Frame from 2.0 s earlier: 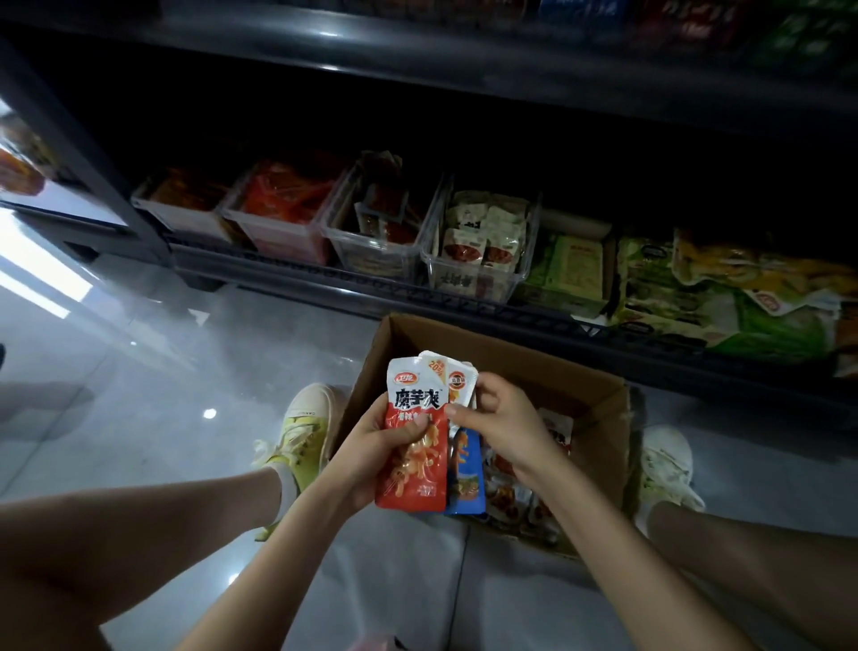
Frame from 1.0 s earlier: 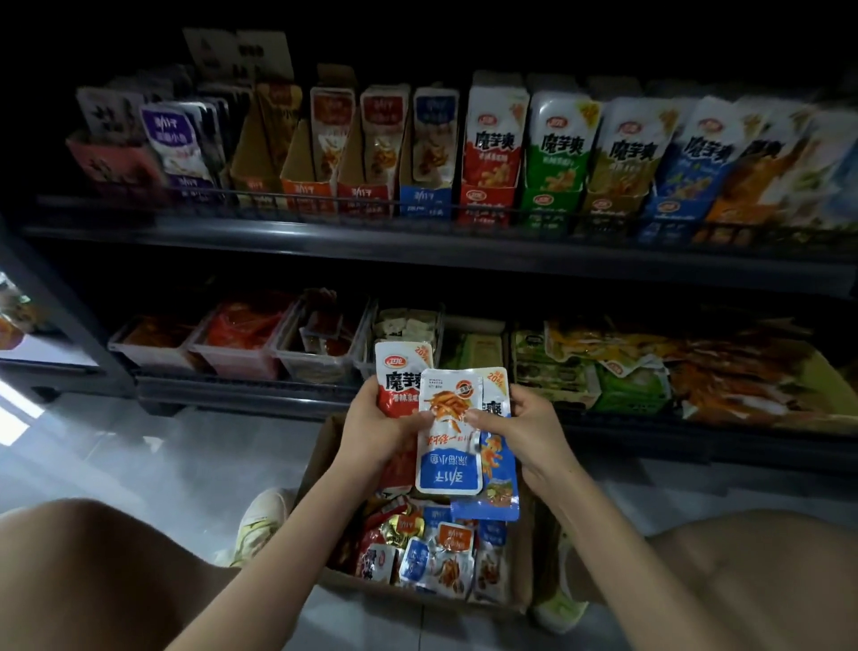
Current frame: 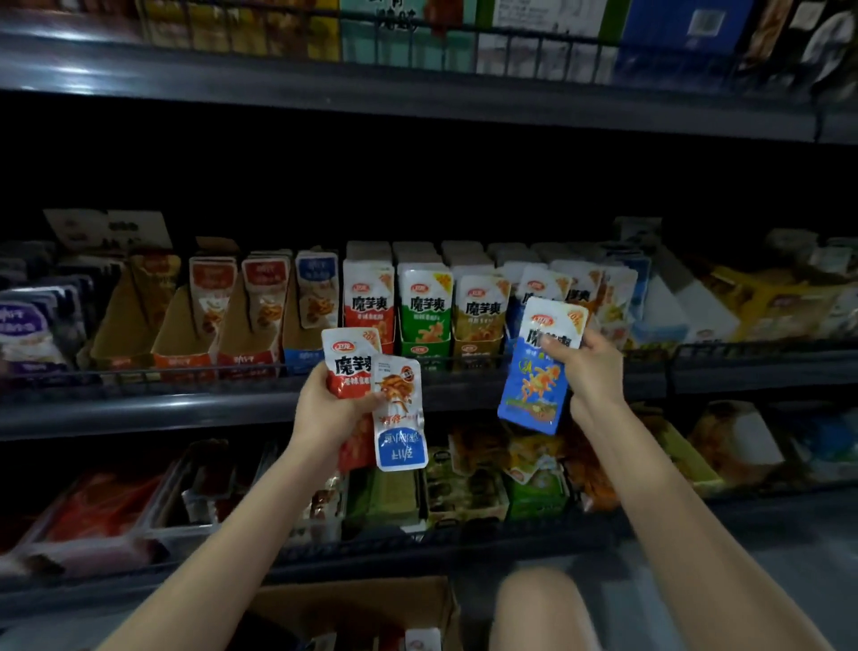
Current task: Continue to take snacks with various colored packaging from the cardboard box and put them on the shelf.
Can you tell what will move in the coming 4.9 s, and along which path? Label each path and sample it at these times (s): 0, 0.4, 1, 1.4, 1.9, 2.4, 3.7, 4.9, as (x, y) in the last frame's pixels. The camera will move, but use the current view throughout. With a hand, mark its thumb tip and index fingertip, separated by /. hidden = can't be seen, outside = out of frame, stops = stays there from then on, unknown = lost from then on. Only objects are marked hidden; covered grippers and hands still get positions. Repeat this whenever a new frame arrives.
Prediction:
red konjac snack packet: (354, 392) (393, 342) (397, 347) (401, 347) (374, 360) (263, 402) (216, 345) (229, 337)
blue konjac snack packet: (543, 365) (544, 296) (536, 300) (527, 321) stops
white and blue fish snack packet: (399, 412) (435, 363) (436, 369) (441, 369) (421, 384) (331, 435) (328, 295) (330, 304)
left hand: (388, 395)/(362, 366) (427, 340)/(402, 313) (428, 347)/(404, 321) (433, 347)/(409, 317) (409, 365)/(382, 334) (286, 392)/(263, 369) (215, 323)/(191, 307) (226, 316)/(204, 300)
right hand: (541, 333)/(550, 329) (555, 281)/(564, 269) (543, 287)/(550, 272) (530, 313)/(551, 271) (428, 357)/(441, 331) (306, 408)/(308, 384) (326, 257)/(324, 247) (322, 272)/(318, 266)

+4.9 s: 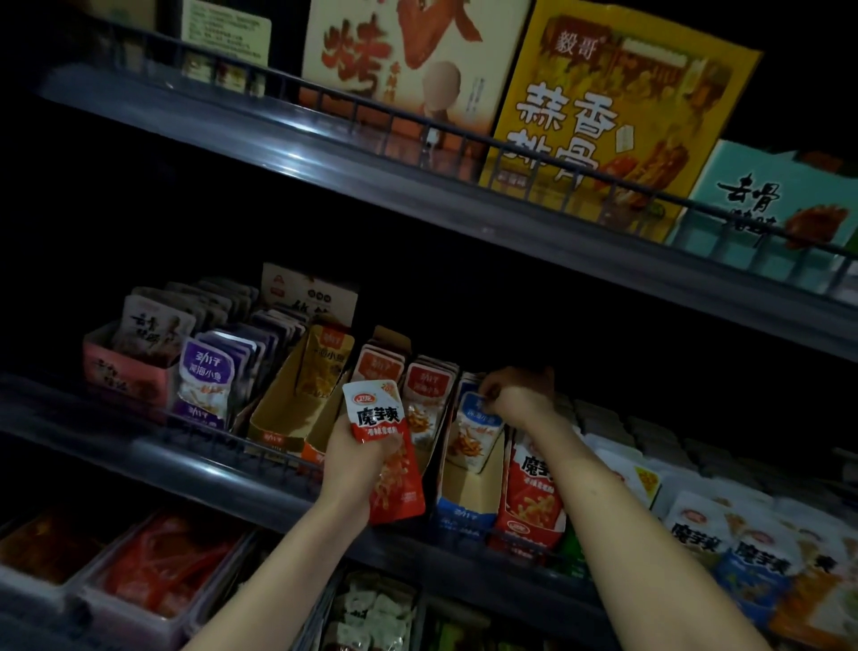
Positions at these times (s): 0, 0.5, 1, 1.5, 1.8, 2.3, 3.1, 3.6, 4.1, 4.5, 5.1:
red konjac snack packet: (385, 451) (377, 451) (422, 499) (549, 524) (675, 532) (554, 475) (543, 482) stops
left hand: (398, 433)/(382, 406) (392, 429)/(370, 405) (450, 503)/(441, 460) (444, 502)/(438, 485) (529, 512)/(505, 485) (518, 499)/(495, 469) (420, 568)/(414, 547) outside outside outside outside
right hand: (484, 400)/(480, 390) (486, 401)/(476, 377) (446, 460)/(460, 405) (570, 508)/(578, 479) (708, 530)/(719, 502) (575, 450)/(583, 418) (571, 621)/(588, 585) outside outside outside outside

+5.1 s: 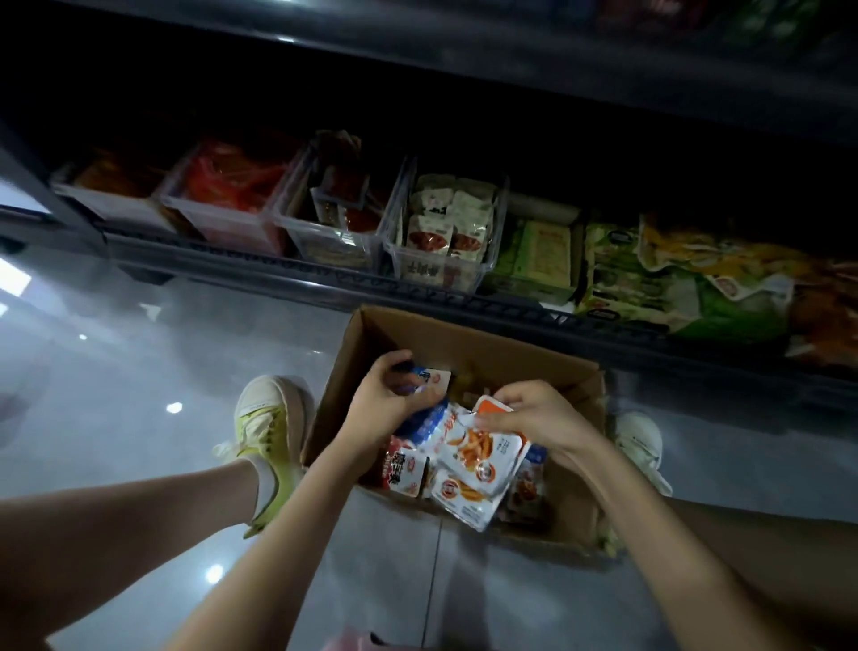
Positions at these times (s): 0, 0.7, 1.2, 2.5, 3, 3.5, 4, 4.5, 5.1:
white and orange fish snack packet: (484, 444) (485, 425) (484, 315) outside outside outside outside stops
white and blue fish snack packet: (440, 436) (414, 388) (431, 257) outside outside outside outside outside outside
left hand: (445, 389)/(418, 358) (405, 390)/(396, 375) (441, 301)/(419, 254) outside outside outside outside outside outside
right hand: (467, 425)/(480, 422) (496, 370)/(497, 379) (513, 295)/(533, 253) outside outside outside outside outside outside

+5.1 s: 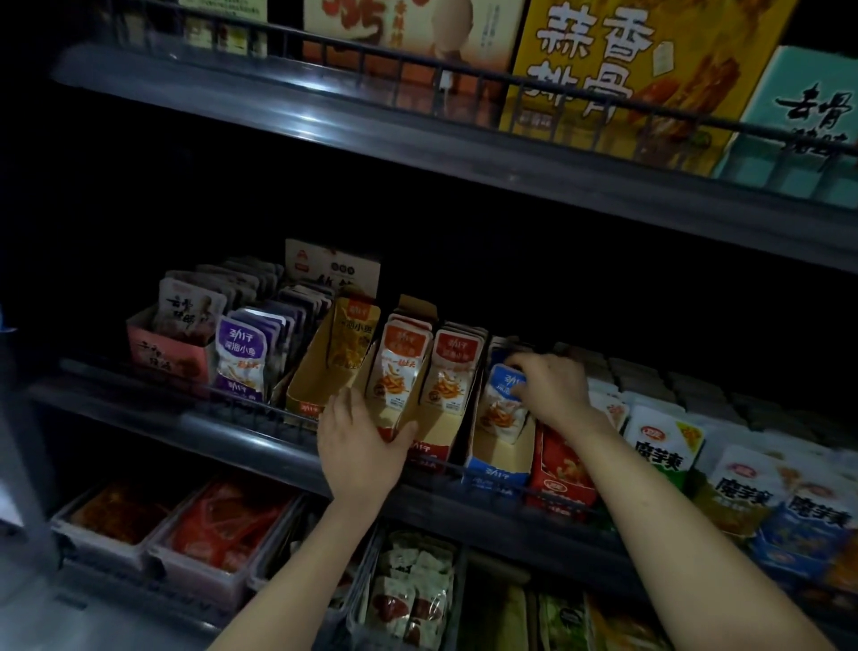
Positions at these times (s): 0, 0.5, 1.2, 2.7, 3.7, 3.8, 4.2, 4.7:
left hand: (412, 425)/(353, 393) (410, 423)/(354, 409) (387, 440)/(344, 422) outside outside outside outside outside
right hand: (515, 375)/(506, 351) (544, 375)/(529, 364) (551, 397)/(560, 369) outside outside outside outside outside

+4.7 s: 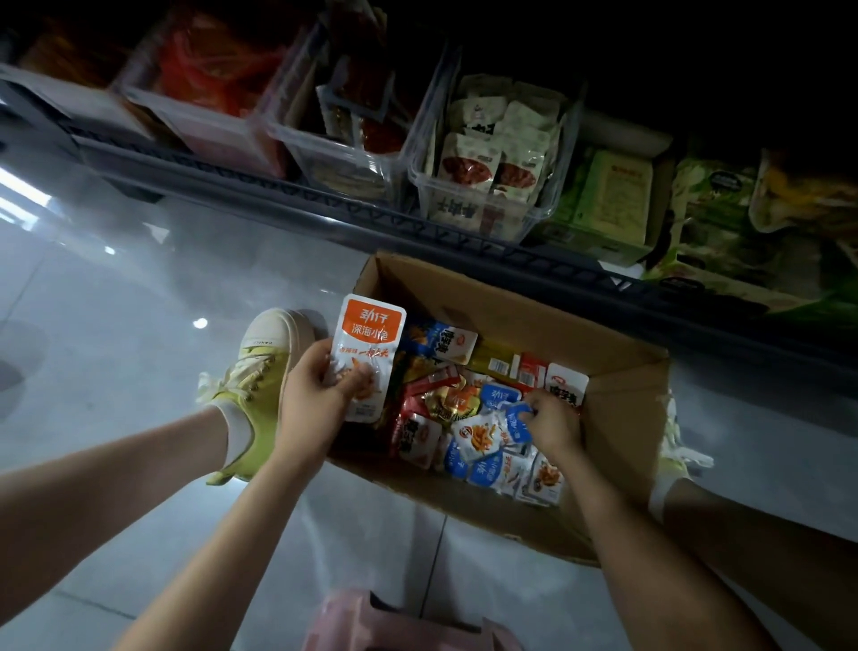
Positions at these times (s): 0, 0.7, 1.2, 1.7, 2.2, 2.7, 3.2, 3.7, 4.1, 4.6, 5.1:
white and orange fish snack packet: (363, 358) (431, 325) (492, 232) outside outside outside outside outside outside outside hidden
pair of white and blue fish snack packets: (493, 431) (480, 444) (524, 391) (630, 261) (744, 5) hidden hidden outside outside outside hidden
left hand: (369, 363)/(358, 348) (417, 339)/(420, 321) (506, 332)/(490, 274) (567, 44)/outside unknown
right hand: (524, 410)/(523, 405) (543, 410)/(531, 359) (613, 270)/(653, 225) (777, 114)/(811, 109) unknown

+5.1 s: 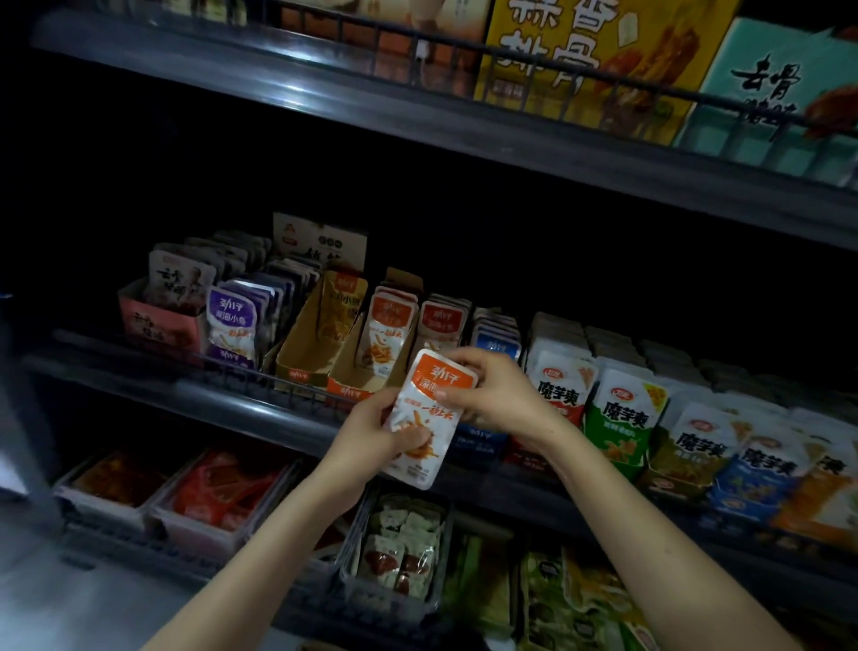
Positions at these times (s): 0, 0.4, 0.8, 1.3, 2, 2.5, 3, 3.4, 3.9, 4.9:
white and orange fish snack packet: (428, 419) (453, 330) (391, 314) (384, 340) (375, 357) (375, 357) (380, 356) (383, 341) stops
left hand: (428, 431)/(426, 400) (354, 385)/(337, 368) (352, 394)/(325, 372) (352, 396)/(332, 384) (344, 411)/(318, 396) (332, 394)/(307, 382) (360, 374)/(332, 366) stops
right hand: (431, 392)/(434, 355) (464, 315)/(469, 302) (399, 294)/(410, 276) (391, 312)/(394, 298) (424, 335)/(430, 320) (385, 339)/(410, 308) (373, 356)/(393, 292) (384, 332)/(397, 281) stops

